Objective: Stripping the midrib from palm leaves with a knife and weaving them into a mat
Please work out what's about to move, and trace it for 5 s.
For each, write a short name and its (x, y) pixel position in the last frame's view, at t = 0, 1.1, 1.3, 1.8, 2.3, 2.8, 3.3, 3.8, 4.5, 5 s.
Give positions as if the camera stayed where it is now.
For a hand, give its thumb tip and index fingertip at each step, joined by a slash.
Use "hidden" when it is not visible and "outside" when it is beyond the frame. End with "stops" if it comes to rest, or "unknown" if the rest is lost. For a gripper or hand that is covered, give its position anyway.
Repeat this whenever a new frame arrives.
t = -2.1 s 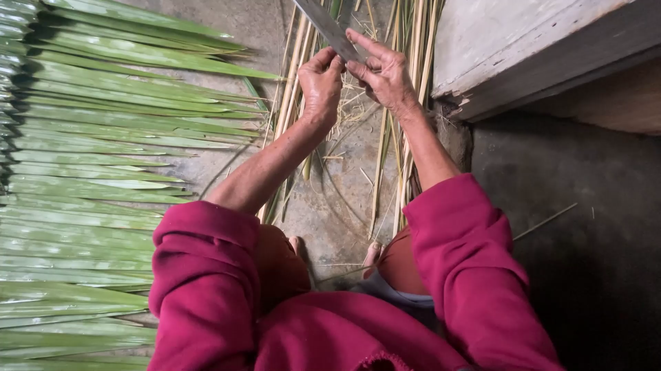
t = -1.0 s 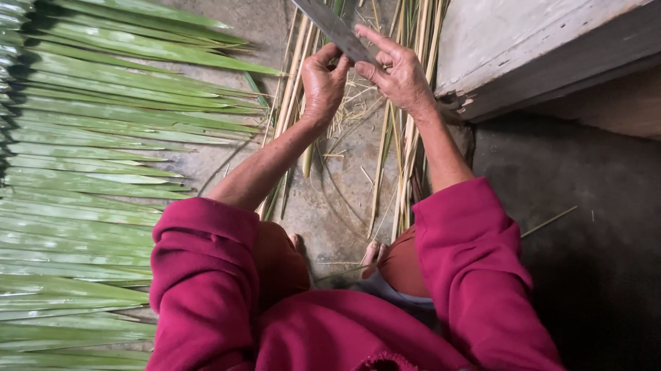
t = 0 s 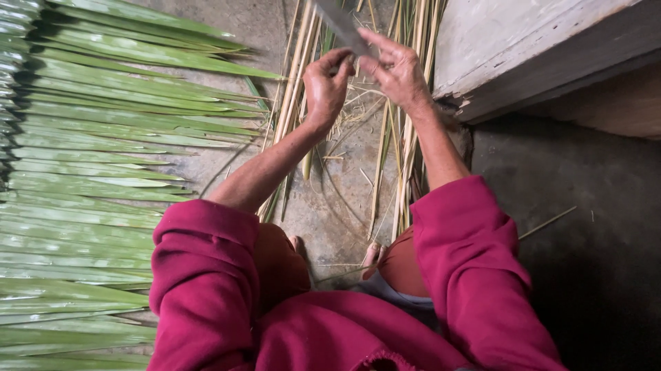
long knife with wooden handle: (362, 50) (376, 54) (376, 44) (376, 58) (366, 60) (366, 58) (366, 56) (367, 59) (363, 58) (361, 57)
thin palm midrib strip: (350, 60) (345, 63) (350, 63) (352, 58) (356, 67) stops
left hand: (350, 64)/(351, 51) (345, 70)/(350, 55) (345, 66)/(354, 63) (353, 69)/(355, 61) (356, 74)/(361, 69) (358, 77)/(365, 70) (359, 80)/(365, 72) (358, 80)/(366, 76) (357, 80)/(361, 84) (355, 80)/(364, 79)
right hand: (363, 62)/(366, 29) (378, 61)/(378, 58) (382, 43)/(385, 64) (356, 66)/(370, 34) (359, 72)/(366, 34) (361, 73)/(366, 36) (362, 71)/(365, 36) (362, 73)/(365, 37) (361, 71)/(360, 39) (358, 72)/(358, 43)

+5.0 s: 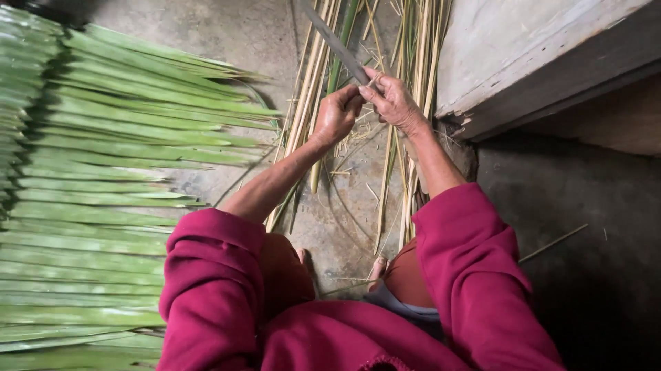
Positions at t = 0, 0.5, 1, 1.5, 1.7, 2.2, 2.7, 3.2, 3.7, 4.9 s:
long knife with wooden handle: (365, 79) (362, 78) (365, 87) (361, 79) (362, 80) (359, 81) (357, 83) (375, 104) (354, 154) (354, 154)
thin palm midrib strip: (360, 92) (358, 89) (364, 99) (358, 90) (360, 90) (358, 91) (355, 91) (352, 89) (359, 80) (376, 62)
left hand: (359, 100)/(368, 99) (353, 95)/(361, 93) (364, 103)/(364, 109) (355, 95)/(364, 93) (356, 97)/(363, 96) (362, 97)/(367, 95) (350, 95)/(359, 95) (355, 96)/(360, 98) (356, 88)/(357, 82) (373, 68)/(377, 60)
right hand: (362, 93)/(362, 67) (360, 89)/(357, 71) (365, 98)/(361, 72) (363, 84)/(365, 72) (361, 86)/(363, 74) (361, 87)/(361, 75) (360, 91)/(352, 81) (376, 88)/(372, 94) (361, 147)/(365, 139) (384, 46)/(384, 41)

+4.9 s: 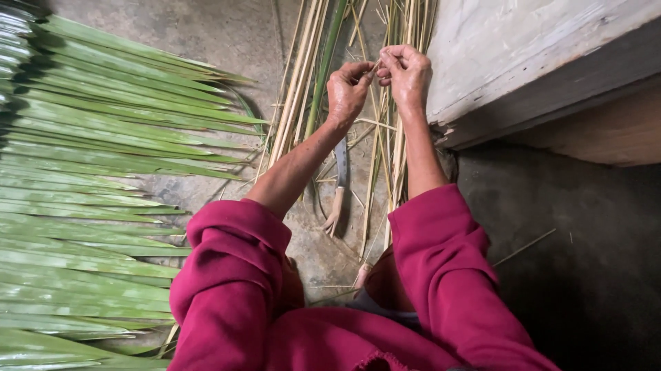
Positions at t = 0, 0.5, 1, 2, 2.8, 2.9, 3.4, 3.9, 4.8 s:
left hand: (370, 75)/(374, 68) (369, 75)/(372, 69) (371, 84)/(371, 80) (365, 87)/(371, 84) (365, 85)/(368, 81) (363, 84)/(368, 81) (367, 87)/(370, 85) (362, 85)/(365, 85) (363, 69)/(367, 79)
right hand: (382, 56)/(383, 51) (381, 58)/(381, 53) (386, 59)/(388, 55) (387, 68)/(389, 64) (379, 72)/(387, 70) (379, 71)/(387, 68) (384, 69)/(392, 67) (378, 71)/(386, 70) (372, 73)/(375, 70)

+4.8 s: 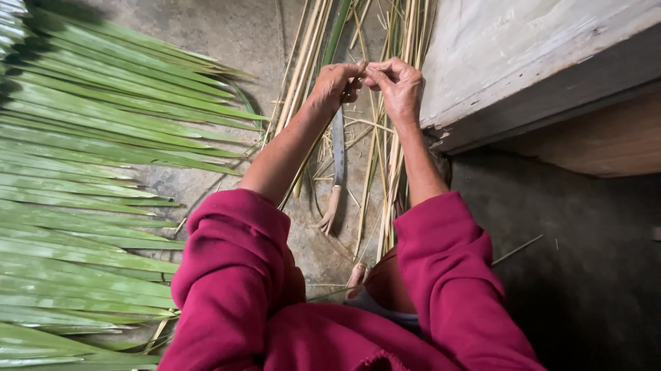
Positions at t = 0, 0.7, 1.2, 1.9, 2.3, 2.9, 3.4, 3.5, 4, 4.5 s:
thin palm midrib strip: (364, 70) (360, 72) (358, 73) (360, 72) (359, 73) (374, 55) (360, 47) (358, 49) stops
left hand: (360, 66)/(363, 76) (357, 62)/(357, 72) (355, 64)/(356, 72) (357, 57)/(359, 71) (358, 57)/(358, 68) (370, 38)/(373, 55) (347, 14)/(355, 52) (347, 14)/(349, 50) (345, 18)/(347, 48) (340, 16)/(344, 46)
right hand: (369, 70)/(371, 67) (363, 74)/(365, 73) (365, 72)/(368, 74) (364, 74)/(363, 70) (363, 74)/(363, 72) (377, 52)/(374, 52) (363, 41)/(360, 45) (361, 41)/(357, 43) (360, 49)/(361, 45) (359, 48)/(358, 46)

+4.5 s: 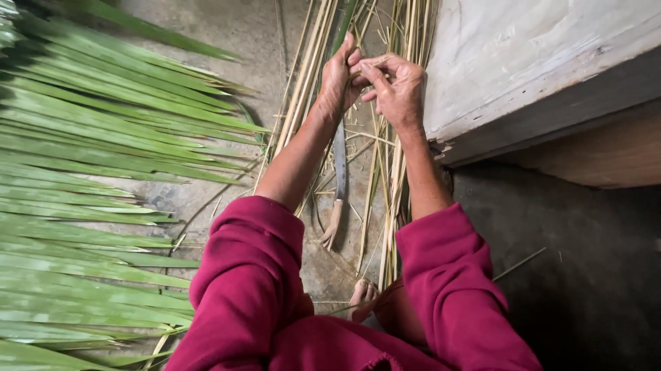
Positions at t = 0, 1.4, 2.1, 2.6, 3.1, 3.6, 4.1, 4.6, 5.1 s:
left hand: (344, 35)/(348, 63) (347, 37)/(347, 64) (347, 35)/(348, 55) (352, 34)/(360, 61) (349, 36)/(357, 64) (347, 37)/(357, 58) (349, 38)/(370, 55) (348, 43)/(361, 60) (355, 39)/(371, 55)
right hand: (364, 67)/(363, 65) (358, 77)/(357, 71) (352, 82)/(355, 79) (354, 79)/(355, 73) (363, 66)/(364, 61) (365, 67)/(366, 65) (364, 65)/(365, 62) (362, 69)/(365, 65) (362, 70)/(361, 72)

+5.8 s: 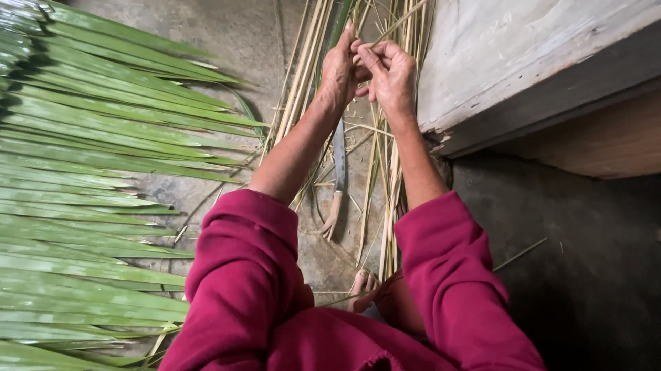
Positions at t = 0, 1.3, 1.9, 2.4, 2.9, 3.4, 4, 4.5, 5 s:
thin palm midrib strip: (362, 53) (358, 57) (366, 54) (358, 58) (365, 43) (377, 43) (383, 39) (383, 40) (397, 34)
left hand: (345, 26)/(351, 49) (351, 14)/(358, 40) (359, 11)/(359, 39) (343, 31)/(349, 50) (356, 17)/(367, 31) (360, 27)/(380, 41) (367, 24)/(380, 39) (366, 24)/(385, 38) (387, 11)/(391, 36)
right hand: (362, 50)/(359, 51) (355, 57)/(359, 56) (361, 55)/(362, 51) (356, 61)/(357, 61) (362, 48)/(362, 48) (376, 46)/(376, 45) (381, 40)/(382, 42) (383, 41)/(384, 42) (395, 38)/(399, 36)

